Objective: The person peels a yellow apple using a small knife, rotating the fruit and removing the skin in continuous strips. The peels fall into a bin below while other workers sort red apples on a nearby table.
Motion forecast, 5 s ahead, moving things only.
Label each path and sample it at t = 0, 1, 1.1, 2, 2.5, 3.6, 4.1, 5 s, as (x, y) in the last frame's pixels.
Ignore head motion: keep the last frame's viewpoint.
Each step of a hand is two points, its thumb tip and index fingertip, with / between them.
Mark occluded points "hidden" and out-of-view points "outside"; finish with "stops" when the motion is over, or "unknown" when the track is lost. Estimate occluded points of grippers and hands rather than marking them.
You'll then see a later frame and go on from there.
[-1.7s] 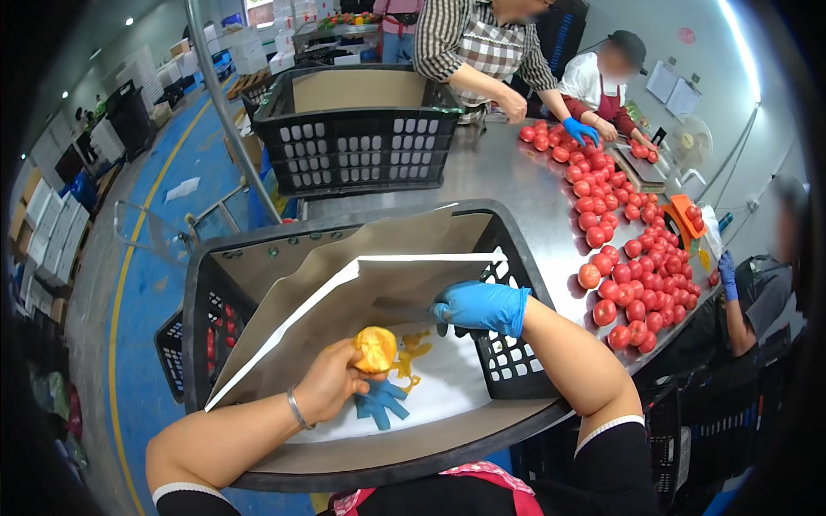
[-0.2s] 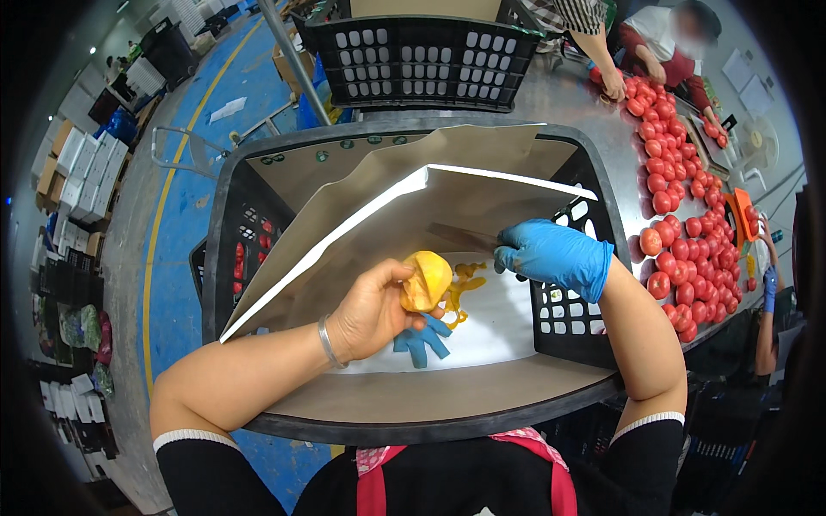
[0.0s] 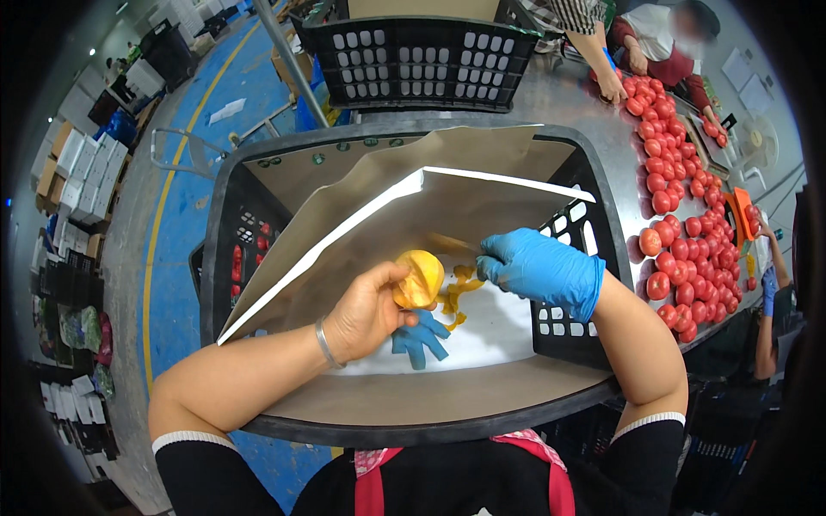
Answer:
peeled yellow apple: (417, 279) (408, 274) (408, 275) (413, 272) (417, 268) (416, 300) (419, 294) (412, 299)
small knife with wooden handle: (465, 248) (440, 252) (439, 252) (435, 245) (436, 240) (469, 259) (472, 269) hidden
left hand: (402, 267)/(429, 270) (403, 262)/(416, 265) (401, 263)/(413, 265) (403, 263)/(424, 262) (405, 259)/(427, 257) (417, 294)/(413, 287) (417, 289)/(424, 282) (405, 294)/(412, 284)
right hand: (485, 263)/(492, 271) (461, 275)/(471, 281) unknown

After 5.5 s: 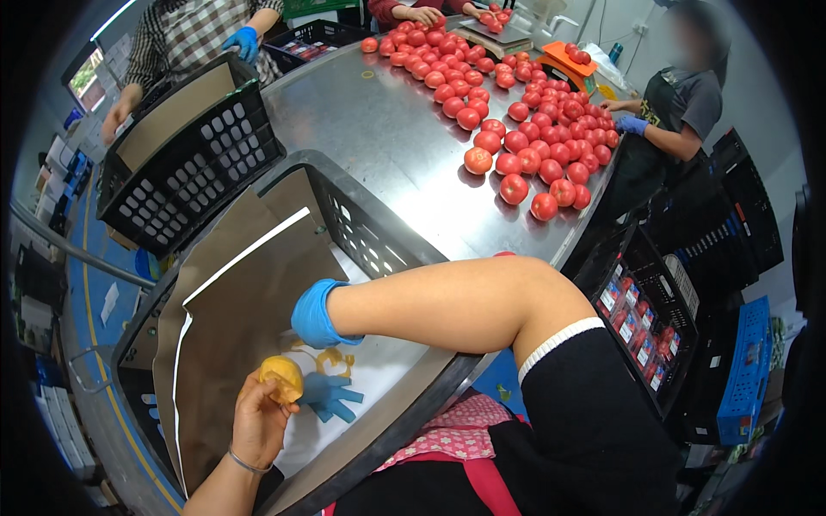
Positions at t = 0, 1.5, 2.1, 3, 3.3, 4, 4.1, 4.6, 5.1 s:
peeled yellow apple: hidden (266, 371) (264, 369) (271, 355) (271, 351) (275, 355) (277, 355) (281, 360) (283, 365)
right hand: (325, 341)/(326, 334) (296, 347)/(309, 336) (294, 367)/(310, 362) (290, 360)/(300, 363) (289, 354)/(296, 357) (300, 351)/(308, 343) (299, 351)/(307, 341) (305, 363)/(306, 348) (311, 368)/(311, 354)

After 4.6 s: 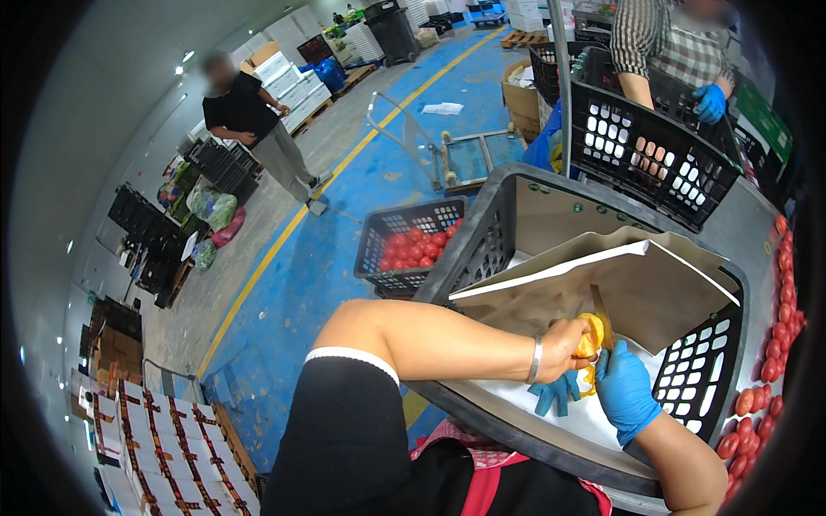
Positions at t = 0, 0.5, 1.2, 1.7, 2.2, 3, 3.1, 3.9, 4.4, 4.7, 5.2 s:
peeled yellow apple: (587, 335) (583, 339) (587, 335) (583, 340) (585, 339) (598, 341) (604, 339) (594, 318) (589, 313) (586, 314) (577, 317)
small knife with wooden handle: (604, 321) (601, 329) (604, 323) (600, 326) (599, 332) (639, 319) (653, 312) (656, 333) (641, 339) (637, 345) (629, 342)
yellow apple slice: hidden hidden hidden hidden hidden (610, 322) (620, 324) (604, 303) (606, 301) (606, 305) (599, 309)
left hand: (587, 325)/(596, 335) (583, 329)/(590, 338) (588, 323)/(596, 330) (585, 330)/(594, 339) (585, 325)/(599, 334) (597, 316)/(614, 326) (603, 316)/(620, 329) (595, 301)/(608, 307) (592, 301)/(602, 302) (588, 305)/(593, 305) (581, 307)/(587, 308)
right hand: (601, 362)/(612, 357) (598, 369)/(609, 365) (599, 359)/(608, 362) (593, 373)/(608, 365) (595, 367)/(607, 359) (647, 360)/(656, 358) (657, 349)/(667, 353) (673, 366)/(678, 370) (657, 381)/(664, 377) (647, 384)/(650, 378) (633, 386)/(639, 379)

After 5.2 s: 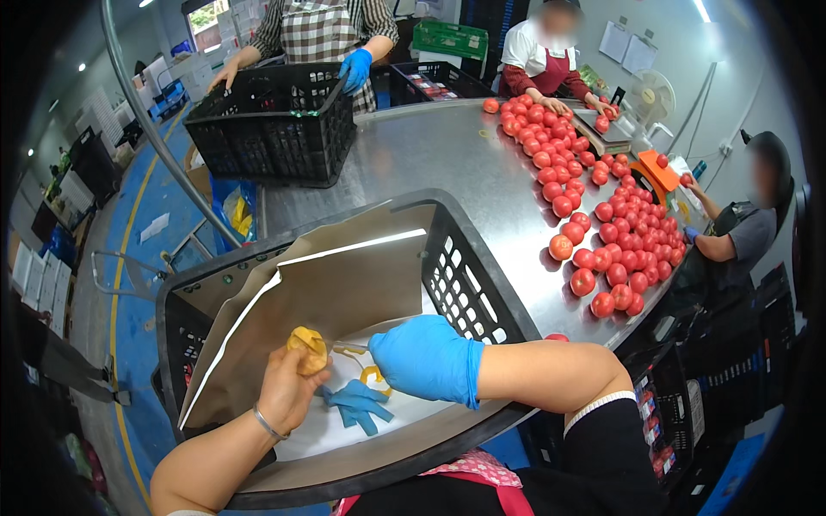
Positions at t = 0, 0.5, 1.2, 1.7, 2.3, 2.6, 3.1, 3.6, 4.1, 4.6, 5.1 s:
peeled yellow apple: (307, 355) (307, 355) (315, 371) (317, 370) (319, 372) (318, 375) (336, 369) (351, 358) (351, 355) stops
small knife with wooden handle: (354, 343) (352, 327) (345, 329) (343, 327) (346, 328) (341, 327) (362, 322) (369, 315) (370, 311) (372, 308) (372, 304)
yellow apple slice: (310, 339) (306, 333) (303, 346) (300, 347) (304, 348) (297, 349) (306, 345) (325, 334) (327, 329) stops
left hand: (301, 347)/(311, 340) (301, 347)/(312, 343) (306, 364)/(318, 363) (310, 365)/(321, 364) (314, 368)/(319, 364) (316, 371)/(322, 368) (333, 365)/(338, 364) (348, 350)/(339, 353) (346, 348)/(338, 350) stops
right hand: (394, 369)/(397, 358) (397, 337)/(397, 333) (391, 333)/(390, 326) (390, 328)/(388, 322) (397, 327)/(392, 322) (389, 324)/(385, 318) (392, 319)/(396, 312) (400, 314)/(407, 310) (403, 311)/(406, 306) stops

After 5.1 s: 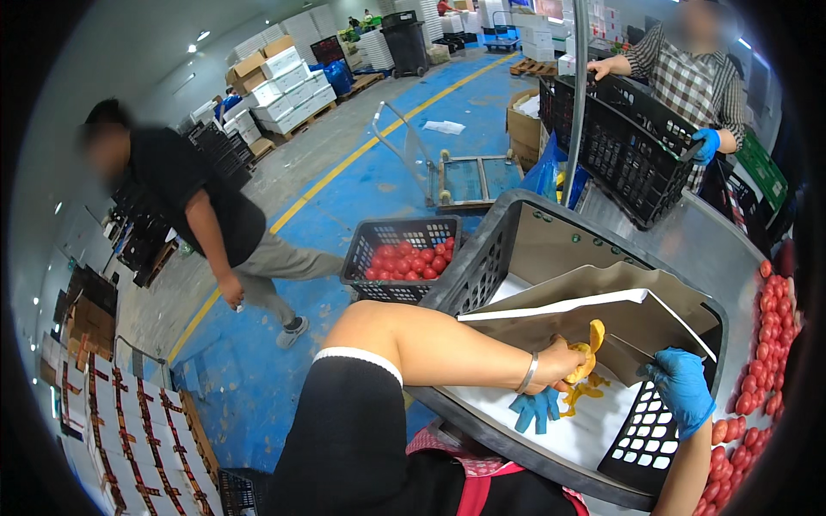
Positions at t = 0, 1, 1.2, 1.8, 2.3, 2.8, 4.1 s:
peeled yellow apple: (580, 362) (571, 364) (574, 367) (571, 367) (561, 368) (560, 368) (554, 380)
small knife with wooden handle: (635, 350) (631, 342) (630, 341) (629, 441) (633, 453) (637, 456) (592, 357)
yellow apple slice: (596, 334) (591, 326) (591, 330) outside hidden hidden hidden
left hand: (588, 356)/(574, 352) (582, 362)/(577, 361) (582, 363)/(575, 360) (579, 363)/(569, 360) (569, 366)/(560, 360) (567, 366)/(560, 360) (560, 379)/(555, 378)
right hand: (650, 372)/(653, 372) (647, 358)/(651, 354) (645, 358)/(644, 344) (626, 398)/(614, 377) (622, 406)/(617, 391) (623, 409)/(619, 390) (606, 377)/(610, 375)

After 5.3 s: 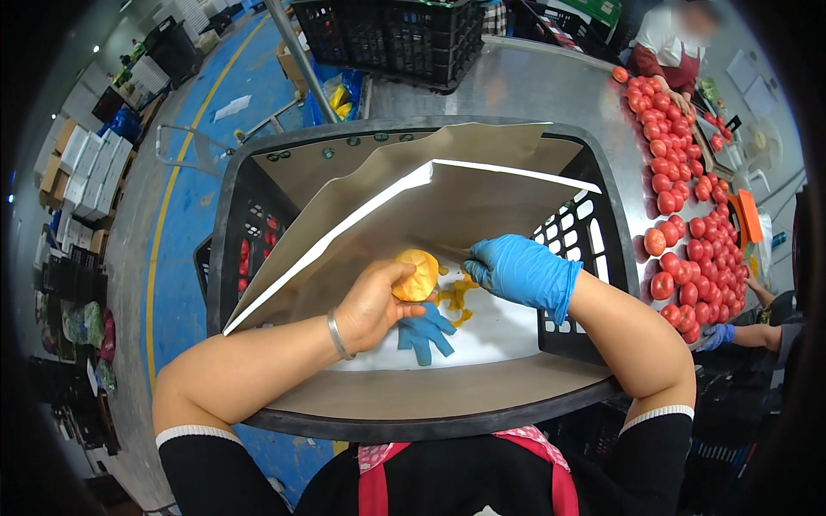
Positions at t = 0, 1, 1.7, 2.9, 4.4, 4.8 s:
small knife with wooden handle: (454, 250) (450, 252) (452, 258) (436, 268) (455, 253) (475, 249)
right hand: (469, 267)/(480, 269) (462, 276)/(467, 294) (459, 283)/(464, 300) (432, 312)/(458, 296) (480, 288)/(489, 274) (514, 273)/(524, 265)

